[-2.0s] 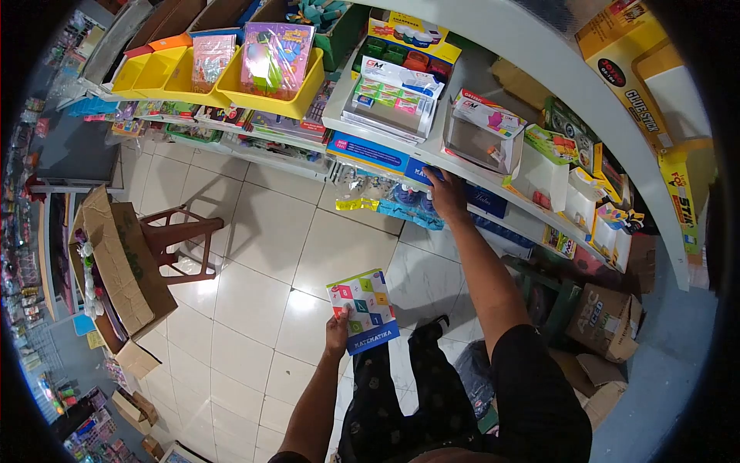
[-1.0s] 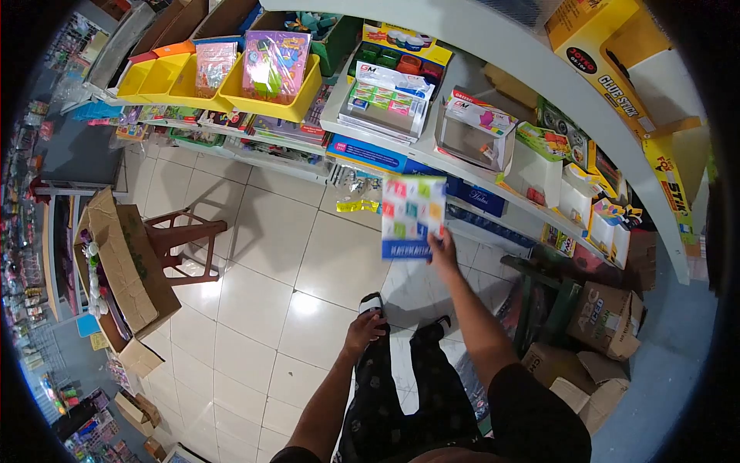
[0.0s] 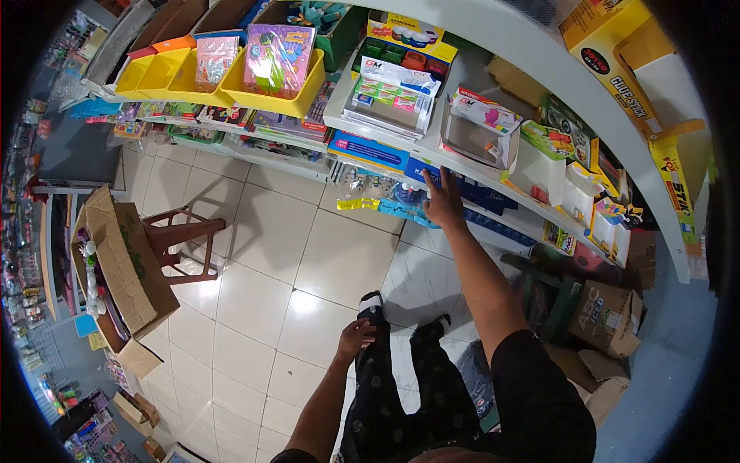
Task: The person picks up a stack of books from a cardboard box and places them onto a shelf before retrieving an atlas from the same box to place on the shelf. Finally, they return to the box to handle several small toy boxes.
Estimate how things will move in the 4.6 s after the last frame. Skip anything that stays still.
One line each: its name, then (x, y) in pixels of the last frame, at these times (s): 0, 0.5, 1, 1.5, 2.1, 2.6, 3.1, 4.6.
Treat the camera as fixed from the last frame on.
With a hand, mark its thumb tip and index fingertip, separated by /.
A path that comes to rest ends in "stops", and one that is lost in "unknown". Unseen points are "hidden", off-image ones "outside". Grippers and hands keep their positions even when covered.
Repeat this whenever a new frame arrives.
left hand: (368, 323)/(368, 321) (371, 314)/(371, 311) (430, 261)/(429, 254) (402, 344)/(403, 345) (417, 360)/(413, 359) (444, 374)/(444, 363) (490, 372)/(481, 363) (479, 413)/(470, 406)
right hand: (428, 200)/(426, 169) (441, 198)/(450, 170) (470, 219)/(484, 190) (470, 267)/(478, 246) (502, 379)/(502, 374) (559, 400)/(562, 389) (574, 422)/(577, 414) (560, 406)/(559, 402)

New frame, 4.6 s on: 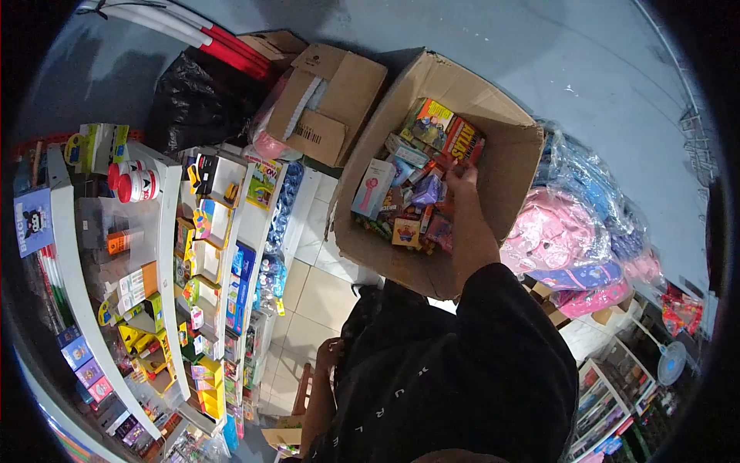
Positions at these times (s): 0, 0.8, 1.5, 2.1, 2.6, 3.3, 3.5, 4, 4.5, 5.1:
Matematika book with yellow band: hidden hidden hidden (444, 148) (393, 210) (261, 367) (262, 368) (267, 371) (269, 381) (269, 374)
left hand: (340, 342)/(340, 340) (345, 330)/(345, 329) (344, 328)/(344, 326) (343, 333)/(344, 329) (310, 327)/(310, 319) (241, 390)/(239, 380) (246, 393)/(242, 382) (257, 395)/(256, 379) (240, 398)/(237, 380) (238, 382)/(241, 374)
right hand: (466, 161)/(460, 160) (464, 141)/(460, 141) (456, 155)/(454, 155) (471, 158)/(466, 158) (452, 224)/(452, 214) (283, 379)/(271, 359) (282, 378)/(274, 359) (276, 375)/(266, 358) (274, 387)/(267, 372) (276, 381)/(271, 370)

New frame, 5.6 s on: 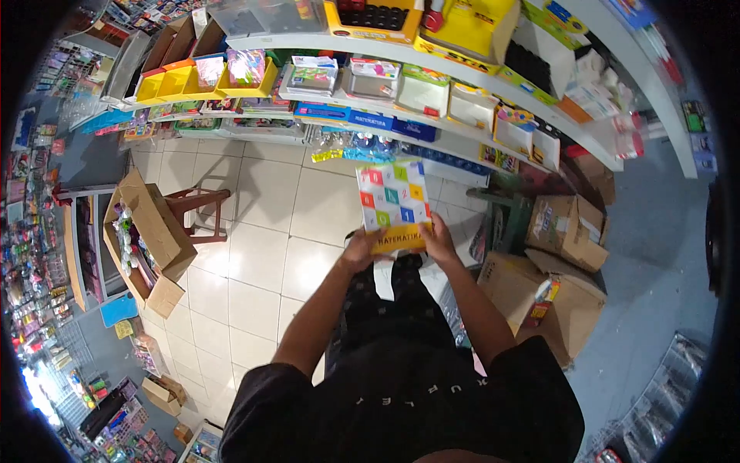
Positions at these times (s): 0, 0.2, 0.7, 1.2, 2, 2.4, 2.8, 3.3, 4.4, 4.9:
Matematika book with yellow band: (394, 207) (380, 212) (371, 199) (380, 120) (368, 117) (369, 118) (370, 120) (370, 120) hidden hidden
Matematika book with yellow band: hidden hidden (342, 204) (350, 246) (370, 257) (371, 256) (346, 199) (375, 192) (370, 119) (370, 119)
left hand: (384, 228)/(389, 223) (373, 231)/(376, 227) (351, 213)/(356, 215) (345, 257)/(349, 261) (361, 268)/(364, 272) (362, 267)/(364, 272) (343, 209)/(347, 213) (363, 213)/(370, 216) (368, 262)/(370, 263) (367, 262)/(370, 263)
right hand: (419, 225)/(421, 213) (401, 236)/(408, 218) (395, 211)/(397, 205) (391, 123)/(390, 121) (367, 140)/(361, 119) (367, 141)/(360, 120) (368, 174)/(376, 159) (395, 204)/(396, 200) (363, 138)/(358, 116) (362, 140)/(357, 117)

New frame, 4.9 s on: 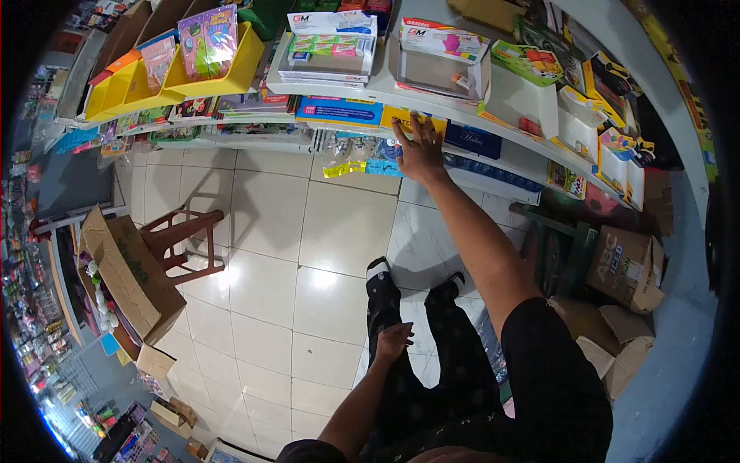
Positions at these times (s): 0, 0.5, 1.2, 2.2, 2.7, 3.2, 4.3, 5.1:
orange Buku Pintar Atlas book: hidden hidden (590, 341) (590, 341) (590, 341) (592, 339) (601, 346) (629, 407)
left hand: (410, 327)/(412, 325) (398, 347)/(402, 348) (363, 321)/(357, 315) (436, 307)/(442, 287) (467, 369)/(471, 342) (448, 404)/(467, 383) (420, 399)/(412, 377) (634, 392)/(643, 367)
right hand: (404, 156)/(396, 120) (458, 336)/(462, 318) (571, 374)/(559, 377) (601, 385)/(601, 380) (582, 365)/(580, 362) (582, 365)/(579, 360) (594, 370)/(592, 366) (636, 438)/(642, 425)

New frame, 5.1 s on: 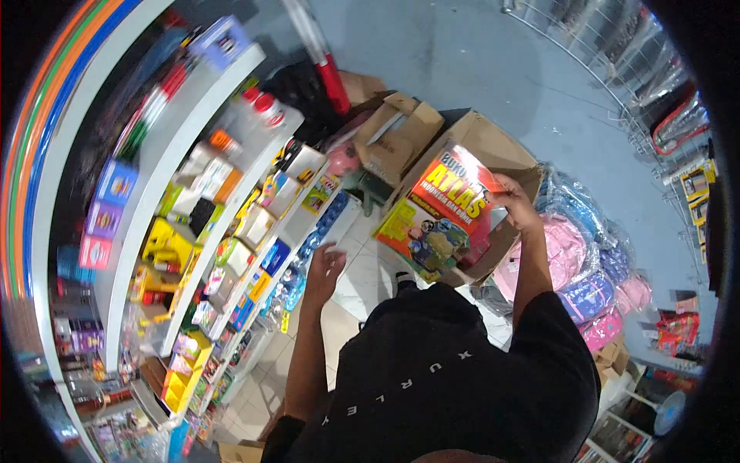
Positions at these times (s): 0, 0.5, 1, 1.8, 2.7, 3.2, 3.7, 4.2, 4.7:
orange Buku Pintar Atlas book: (437, 213) (341, 279) (327, 289) (322, 299) (356, 333) (373, 338) stops
pink and green Basa Sunda book: (476, 237) (245, 390) (210, 376) (222, 357) (309, 307) (267, 263) (265, 256) (269, 249) (264, 249)
left hand: (343, 259)/(335, 244) (320, 293)/(319, 282) (307, 307)/(303, 297) (306, 314)/(305, 302) (349, 341)/(351, 336) (368, 344)/(371, 340) stops
right hand: (489, 194)/(485, 178) (339, 237)/(337, 224) (338, 301)/(340, 284) (331, 309)/(333, 281) (361, 305)/(360, 304) (325, 244)/(327, 239) (318, 230)/(319, 227) (319, 241)/(327, 230) (307, 244)/(309, 230)

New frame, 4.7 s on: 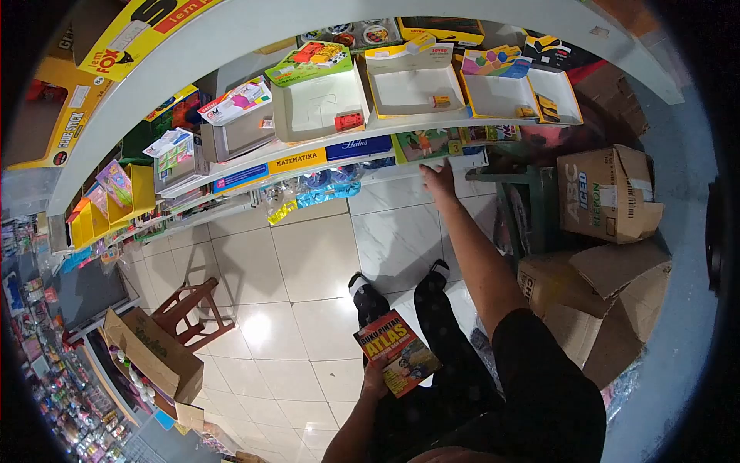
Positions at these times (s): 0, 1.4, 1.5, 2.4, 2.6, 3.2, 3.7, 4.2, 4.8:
orange Buku Pintar Atlas book: (397, 352) (399, 351) (398, 351) (396, 347) (388, 323) (430, 231) (434, 143) (421, 140) (421, 142)
left hand: (386, 356)/(388, 349) (386, 354)/(392, 346) (387, 352)/(391, 346) (384, 350)/(389, 342) (381, 327)/(382, 321) (394, 319)/(395, 314) (387, 345)/(388, 341) stops
right hand: (421, 166)/(438, 151) (418, 171)/(421, 153) (418, 168)/(420, 148) (409, 158)/(405, 137) (407, 252)/(409, 241) (448, 246)/(447, 239) (442, 142)/(456, 118) (422, 152)/(413, 131) (425, 171)/(416, 148)

